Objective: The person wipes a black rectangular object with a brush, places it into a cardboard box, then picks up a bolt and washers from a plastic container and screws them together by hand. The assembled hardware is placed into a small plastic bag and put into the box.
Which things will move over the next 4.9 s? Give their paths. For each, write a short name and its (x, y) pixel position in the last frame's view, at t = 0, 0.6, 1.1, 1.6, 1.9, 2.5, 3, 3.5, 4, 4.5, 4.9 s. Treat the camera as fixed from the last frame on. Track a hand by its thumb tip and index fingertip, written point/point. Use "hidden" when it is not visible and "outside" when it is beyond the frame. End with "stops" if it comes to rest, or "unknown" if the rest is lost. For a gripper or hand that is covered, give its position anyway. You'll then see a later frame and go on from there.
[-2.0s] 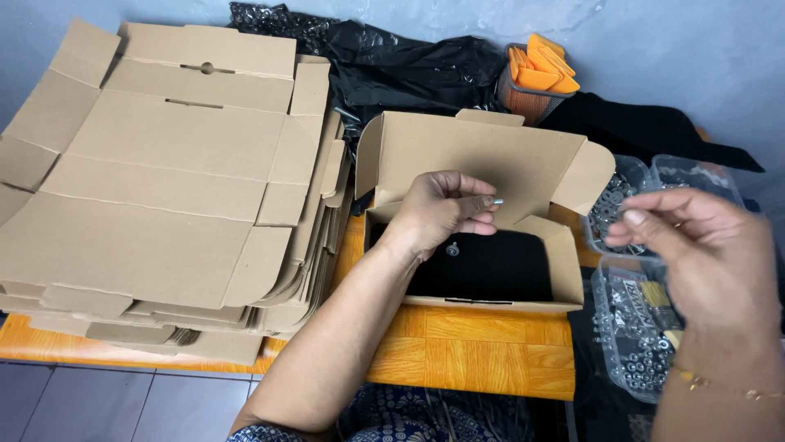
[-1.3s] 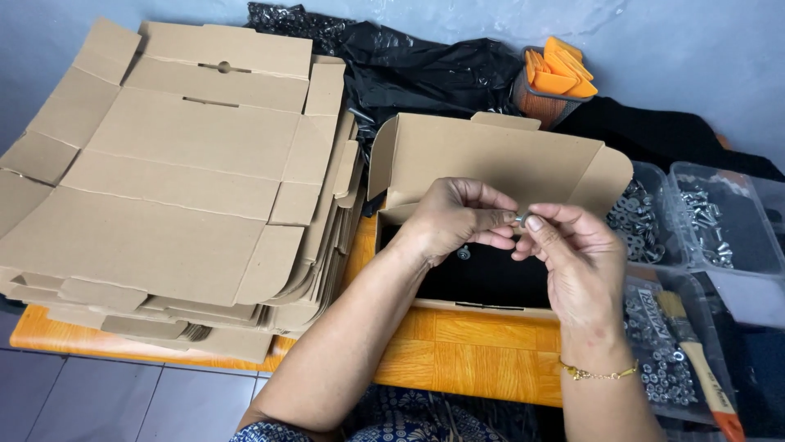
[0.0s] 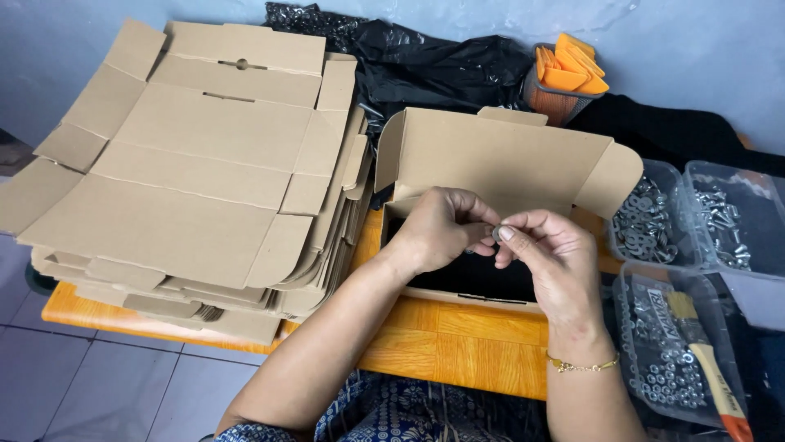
small silver bolt: (494, 233) (508, 220) (506, 225) (508, 225) (500, 225) (508, 224) (518, 236) (521, 234) (510, 238) (507, 231) (496, 217)
flat metal washer: (498, 233) (511, 218) (504, 225) (504, 225) (497, 223) (508, 219) (519, 229) (521, 228) (510, 223) (500, 219) (492, 215)
left hand: (493, 231)/(500, 223) (504, 220)/(507, 210) (504, 224)/(506, 213) (507, 221)/(508, 211) (501, 220)/(505, 205) (500, 214)/(512, 195) (515, 223)/(518, 221) (517, 224)/(510, 227) (512, 228)/(508, 230) (506, 221)/(503, 230) (495, 206)/(487, 216)
right hand: (502, 229)/(505, 221) (518, 215)/(516, 203) (510, 227)/(514, 212) (508, 225)/(512, 213) (503, 223)/(506, 215) (518, 224)/(520, 213) (534, 225)/(530, 222) (533, 225)/(523, 232) (522, 227)/(520, 232) (511, 222)/(511, 223) (533, 252)/(534, 247)

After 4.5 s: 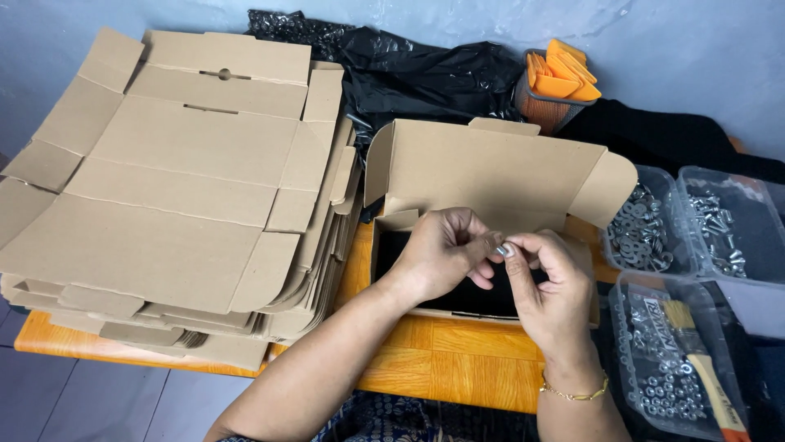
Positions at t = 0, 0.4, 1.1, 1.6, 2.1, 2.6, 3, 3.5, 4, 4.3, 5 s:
small silver bolt: (502, 250) (490, 234) (481, 227) (483, 228) (486, 231) stops
small silver nut: hidden hidden hidden hidden hidden hidden hidden hidden (642, 361) (669, 351) (509, 257)
left hand: (500, 239)/(498, 248) (489, 223)/(481, 233) (480, 212)/(471, 224) (483, 213)/(474, 224) (486, 216)/(476, 225) stops
right hand: (506, 241)/(505, 242) (530, 273)/(530, 268) (682, 391)/(687, 362) (635, 365)/(644, 345) (636, 366)/(641, 346) (640, 383)/(647, 382) (636, 392)/(634, 377) (637, 377)/(636, 360) (636, 374)/(644, 361) (671, 347)/(683, 338) (508, 257)/(517, 248)

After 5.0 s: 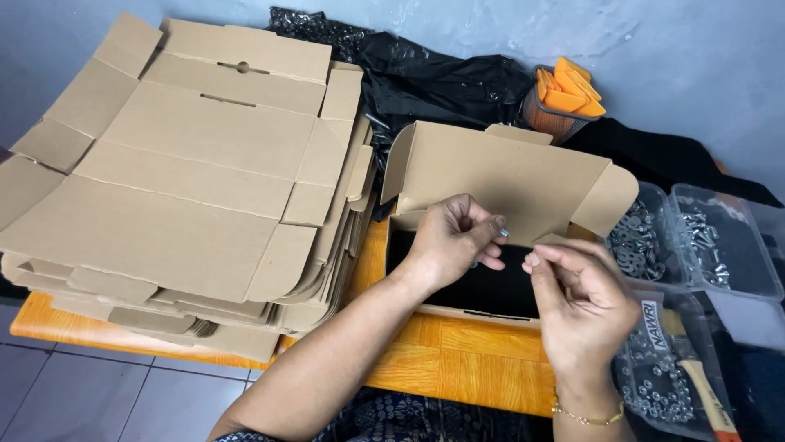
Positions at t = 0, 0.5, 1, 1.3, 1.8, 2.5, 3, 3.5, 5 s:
small silver nut: (531, 254) (506, 237) hidden hidden hidden hidden (501, 233) hidden (508, 236)
left hand: (504, 221)/(493, 229) (504, 219)/(492, 228) (500, 224)/(499, 234) (500, 221)/(500, 230) (497, 220)/(496, 230) (496, 220)/(495, 232) (495, 220)/(493, 230) (496, 220)/(496, 228) (493, 233)/(500, 219)
right hand: (530, 254)/(540, 245) (507, 231)/(509, 230) (504, 231)/(503, 232) (500, 234)/(500, 234) (505, 231)/(498, 232) (504, 237)/(499, 232) (502, 237)/(501, 237) (504, 231)/(499, 236) (509, 237)/(511, 226)

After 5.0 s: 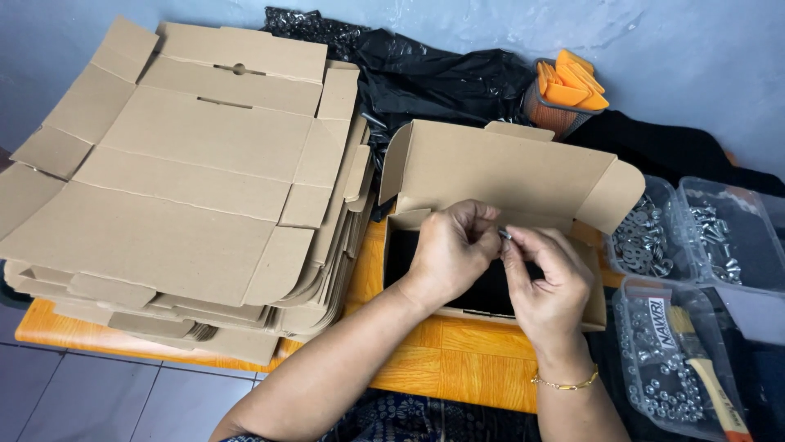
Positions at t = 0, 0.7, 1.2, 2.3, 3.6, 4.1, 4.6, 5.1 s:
right hand: (508, 236)/(509, 225) (497, 239)/(501, 235) (497, 240)/(499, 242) (512, 242)/(512, 233) (508, 236)/(507, 231) (507, 237)/(507, 239) (508, 239)/(514, 227) (509, 239)/(513, 224)

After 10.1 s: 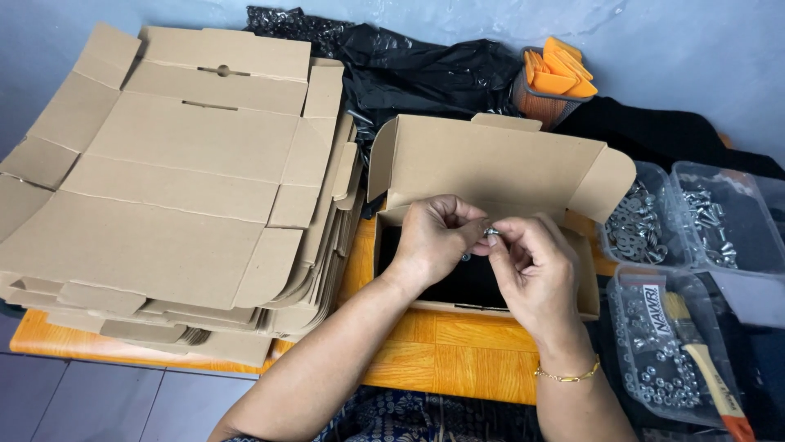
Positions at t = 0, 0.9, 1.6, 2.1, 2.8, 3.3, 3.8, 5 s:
small silver bolt: (489, 231) (490, 227) (490, 226) (490, 231) (506, 227) stops
flat metal washer: (486, 231) (487, 227) (488, 226) (488, 231) (505, 227) stops
small silver nut: (492, 232) (491, 228) (492, 226) (493, 231) (510, 226) stops
right hand: (492, 232)/(494, 228) (492, 230)/(495, 226) (494, 233)/(500, 223) (493, 233)/(494, 226) (516, 226)/(515, 221) (512, 229)/(511, 221) (502, 230)/(507, 218) (503, 235)/(512, 218)

